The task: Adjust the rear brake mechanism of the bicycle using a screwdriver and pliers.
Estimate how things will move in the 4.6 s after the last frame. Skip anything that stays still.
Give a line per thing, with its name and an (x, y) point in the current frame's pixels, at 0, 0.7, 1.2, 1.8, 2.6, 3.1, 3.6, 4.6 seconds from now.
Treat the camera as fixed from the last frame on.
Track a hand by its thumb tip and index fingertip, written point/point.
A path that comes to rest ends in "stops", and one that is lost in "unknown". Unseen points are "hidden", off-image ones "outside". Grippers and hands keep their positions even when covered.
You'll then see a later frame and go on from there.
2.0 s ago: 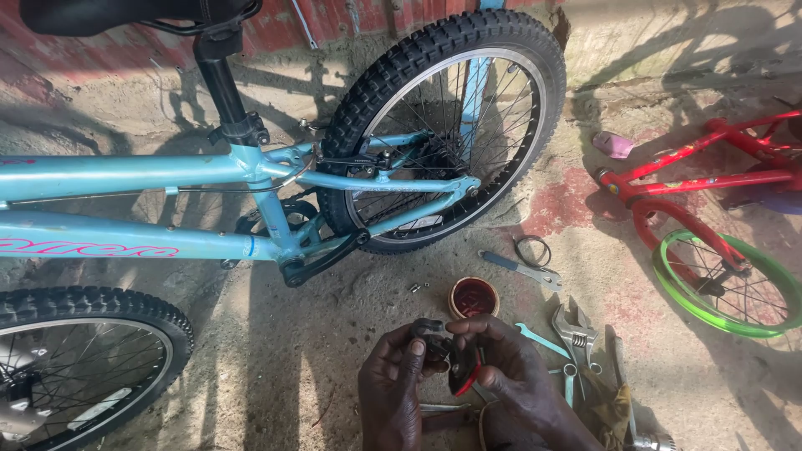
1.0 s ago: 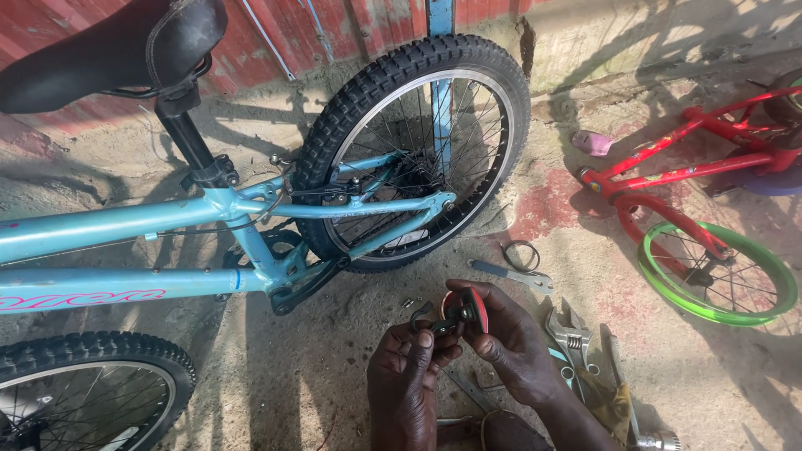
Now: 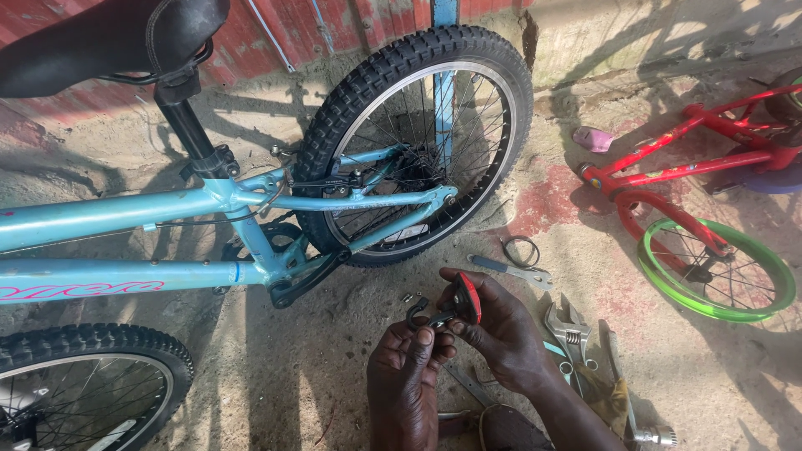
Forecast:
red reflector with black clamp: (456, 303) (455, 310) (456, 342) (456, 332) (417, 247) (401, 236) (398, 241) (379, 201)
left hand: (426, 329)/(428, 321) (435, 338)/(432, 321) (427, 345)/(424, 327) (422, 354)/(409, 319) (396, 254)/(401, 243) (396, 239)/(396, 240) (387, 224)/(391, 232) (384, 203)/(384, 197)
right hand: (452, 323)/(444, 273) (448, 336)/(445, 279) (442, 361)/(447, 312) (431, 357)/(438, 306) (412, 256)/(405, 234) (419, 260)/(395, 256) (420, 218)/(412, 211) (373, 179)/(368, 174)

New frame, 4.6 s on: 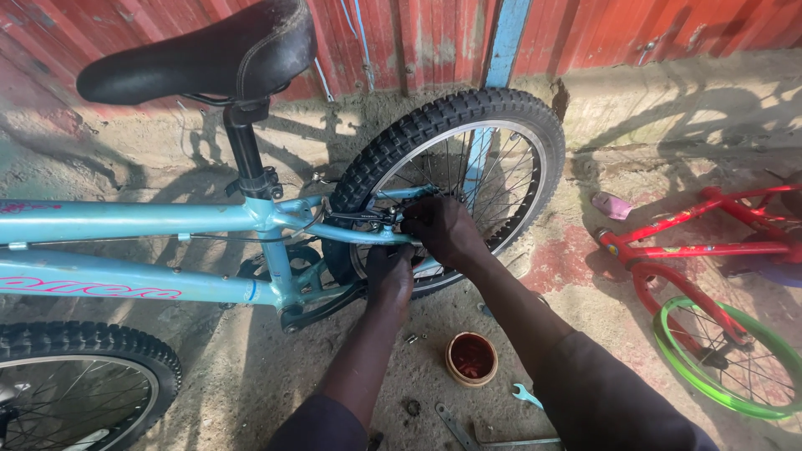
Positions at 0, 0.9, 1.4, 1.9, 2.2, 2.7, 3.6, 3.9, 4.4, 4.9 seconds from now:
red reflector with black clamp: (397, 238) (413, 251) (412, 253) (409, 251) (409, 251) (408, 258) (399, 267) stops
left hand: (407, 243)/(405, 237) (423, 262)/(404, 255) (427, 254)/(415, 254) (424, 252)/(412, 253) (424, 253)/(408, 253) (424, 265)/(400, 253) outside outside outside (398, 380)/(399, 383)
right hand: (403, 219)/(397, 214) (420, 242)/(416, 234) (421, 244)/(418, 234) (456, 260)/(448, 250) (461, 366)/(451, 367) (462, 407)/(449, 404) outside outside outside (396, 399)/(392, 389)

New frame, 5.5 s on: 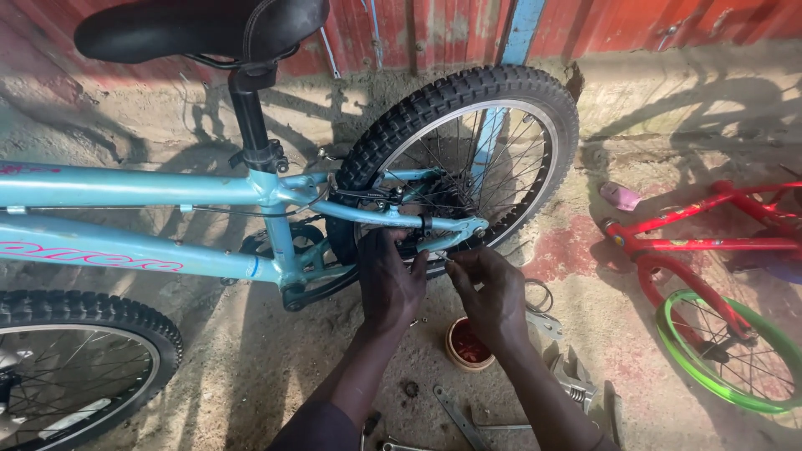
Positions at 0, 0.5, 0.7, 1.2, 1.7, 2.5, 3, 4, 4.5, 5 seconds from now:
small metal screw: (445, 258) (454, 250) (457, 247) (458, 231) (449, 228) (442, 231) (443, 229) (445, 227) hidden hidden
left hand: (424, 250)/(403, 233) (429, 240)/(421, 234) (432, 245)/(423, 240) (434, 233)/(426, 235) (436, 234)/(427, 235) (420, 236)/(423, 231) (430, 237)/(427, 230) stops
right hand: (446, 265)/(451, 261) (446, 260)/(451, 253) (445, 258)/(451, 253) (448, 242)/(452, 235) (439, 233)/(435, 230) (429, 237)/(429, 231) (422, 238)/(430, 229) (423, 238)/(434, 229) (430, 239)/(432, 215) (434, 237)/(435, 230)

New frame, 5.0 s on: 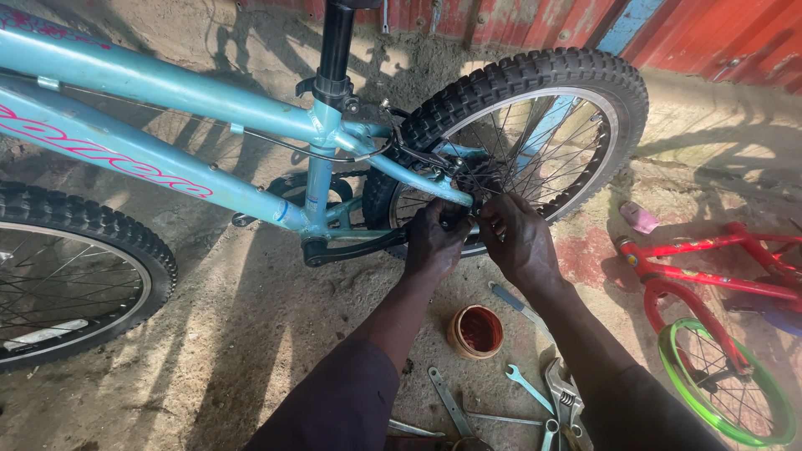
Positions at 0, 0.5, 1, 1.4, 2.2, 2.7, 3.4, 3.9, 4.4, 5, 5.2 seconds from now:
red-handled screwdriver: hidden hidden hidden hidden hidden hidden (511, 402) (650, 309) (641, 211) (625, 208) (623, 209)
left hand: (473, 219)/(468, 214) (473, 220)/(466, 216) (475, 220)/(467, 217) (479, 220)/(468, 219) (490, 212)/(472, 216) (489, 210)/(471, 216) (491, 208)/(473, 202) (491, 198)/(457, 198) (486, 197)/(457, 194) (487, 198)/(463, 199) (487, 198)/(463, 198)
right hand: (479, 221)/(484, 213) (480, 219)/(482, 210) (483, 219)/(478, 216) (488, 222)/(476, 218) (455, 348)/(434, 349) unknown

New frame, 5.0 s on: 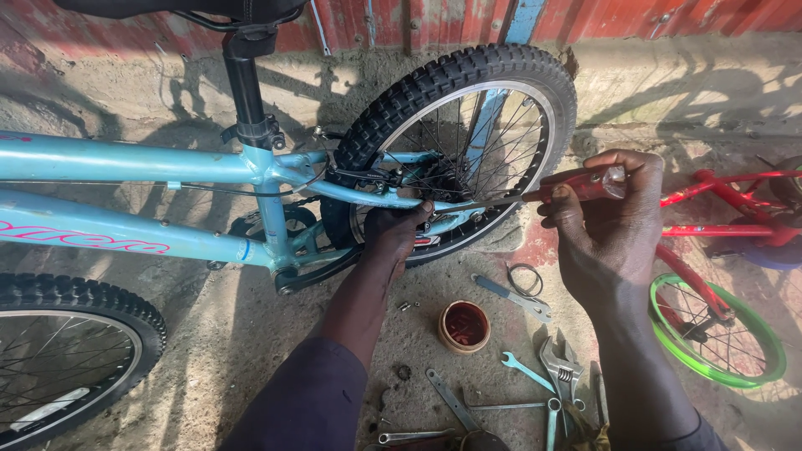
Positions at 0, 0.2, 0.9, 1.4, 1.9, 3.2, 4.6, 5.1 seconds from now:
red-handled screwdriver: (529, 197) (528, 198) (529, 180) (537, 178) (535, 193) (521, 217) (522, 236) (508, 227)
left hand: (432, 203)/(415, 206) (432, 203)/(415, 205) (431, 201)/(434, 223) (431, 201)/(435, 225) (431, 202)/(434, 223) (427, 223)/(422, 222) stops
right hand: (561, 185)/(595, 172) (558, 188)/(591, 174) (551, 155)/(593, 169) (558, 148)/(580, 144) (594, 178)/(574, 156) (548, 225)/(555, 203) (548, 250)/(540, 260) (534, 235)/(550, 243)

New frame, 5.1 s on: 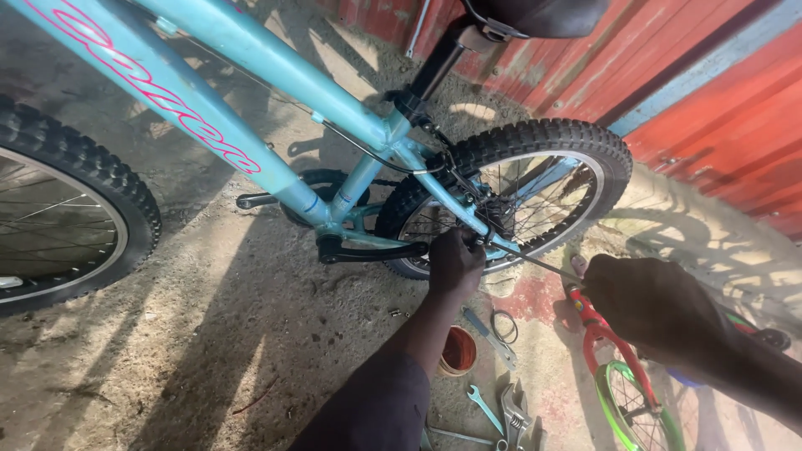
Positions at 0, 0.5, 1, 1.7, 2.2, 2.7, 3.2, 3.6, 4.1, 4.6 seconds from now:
red-handled screwdriver: (576, 277) (574, 269) (581, 261) (577, 283) (570, 279) (576, 273) (577, 279) (578, 271) (580, 268) (584, 258)
left hand: (480, 245)/(475, 240) (480, 246)/(474, 241) (479, 247)/(477, 241) (473, 239)/(470, 232) (478, 241)/(469, 231) (476, 239)/(467, 230) (476, 238)/(470, 234) (479, 240)/(475, 235) (477, 238)/(468, 235) (467, 233)/(476, 237)
right hand: (602, 291)/(609, 302) (600, 273)/(605, 275) (609, 271)/(607, 271) (597, 293)/(600, 304) (600, 286)/(605, 309) (597, 275)/(607, 296) (599, 286)/(607, 303) (609, 270)/(622, 289) (591, 278)/(598, 296) (599, 266)/(598, 283)

